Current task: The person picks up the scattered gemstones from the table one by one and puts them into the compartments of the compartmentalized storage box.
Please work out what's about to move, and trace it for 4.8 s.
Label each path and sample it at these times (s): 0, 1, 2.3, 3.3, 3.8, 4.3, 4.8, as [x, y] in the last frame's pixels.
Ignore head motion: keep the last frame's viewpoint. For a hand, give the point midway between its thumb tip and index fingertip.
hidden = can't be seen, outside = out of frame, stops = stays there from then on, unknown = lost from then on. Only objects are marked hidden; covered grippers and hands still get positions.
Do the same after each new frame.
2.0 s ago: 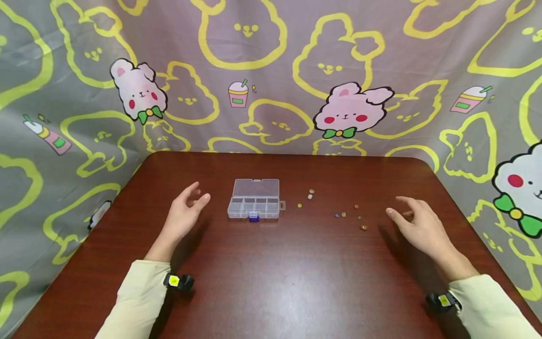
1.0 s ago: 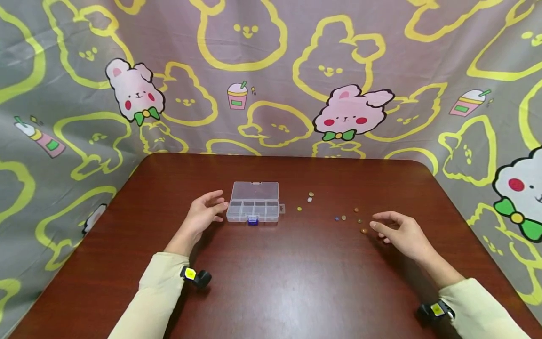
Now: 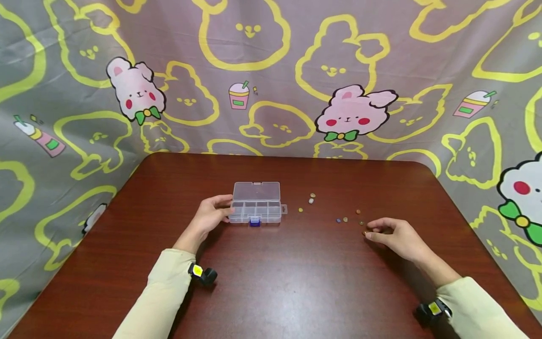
orange gemstone: [366, 234] [365, 233] [365, 232] [330, 218] [314, 212] [296, 209] [282, 209]
right hand: [367, 232] [365, 234] [366, 234] [332, 220] [314, 215] [297, 211] [281, 211]

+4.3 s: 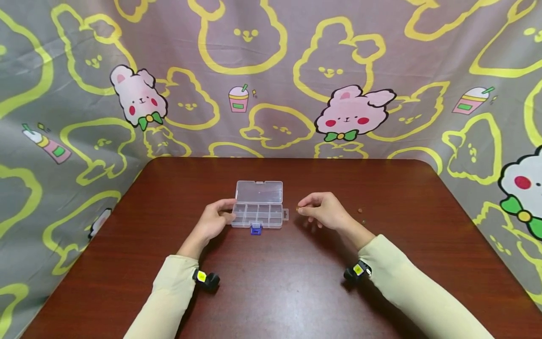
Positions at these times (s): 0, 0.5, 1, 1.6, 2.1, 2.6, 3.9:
orange gemstone: [297, 209] [283, 210] [271, 209] [260, 208] [256, 207] [249, 205] [239, 204]
right hand: [298, 211] [282, 212] [270, 210] [260, 211] [255, 208] [248, 207] [238, 205]

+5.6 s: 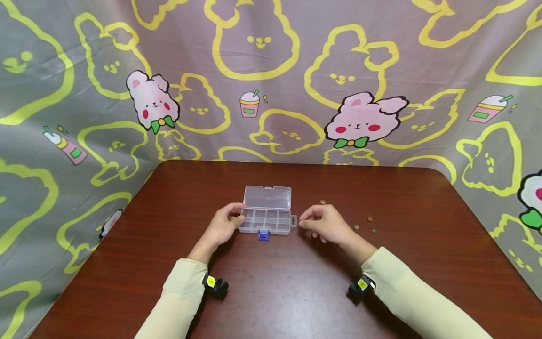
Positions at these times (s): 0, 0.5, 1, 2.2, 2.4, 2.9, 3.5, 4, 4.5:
right hand: [300, 224] [329, 235] [357, 241] [377, 229] stops

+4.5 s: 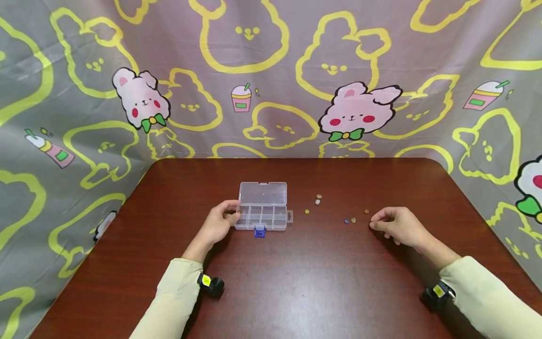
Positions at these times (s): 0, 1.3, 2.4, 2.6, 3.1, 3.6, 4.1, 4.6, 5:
tiny green gemstone: [370, 223] [334, 220] [295, 217] [291, 217] [281, 215] [273, 209] [263, 208] [257, 207] [254, 207]
right hand: [372, 225] [336, 224] [296, 221] [291, 220] [280, 217] [271, 212] [261, 210] [256, 209] [254, 209]

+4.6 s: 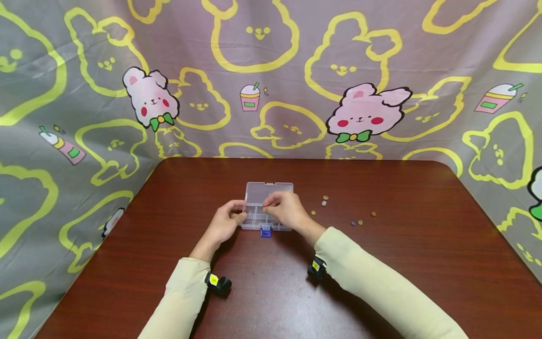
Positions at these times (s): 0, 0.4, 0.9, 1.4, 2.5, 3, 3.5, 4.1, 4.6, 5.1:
right hand: [263, 209] [261, 209] [259, 209] [261, 210] [302, 218] [345, 216] [371, 213] [380, 212] [375, 214] [374, 214]

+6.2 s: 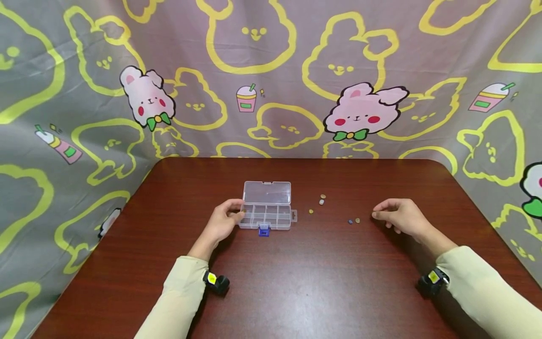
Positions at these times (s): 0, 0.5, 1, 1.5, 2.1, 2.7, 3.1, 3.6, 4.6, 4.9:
amber-brown gemstone: [373, 212] [367, 212] [354, 211] [338, 211] [316, 211] [299, 211] [289, 209] [279, 207] [271, 205] [272, 205]
right hand: [374, 214] [368, 214] [355, 214] [339, 213] [317, 214] [299, 214] [289, 212] [278, 210] [271, 208] [272, 208]

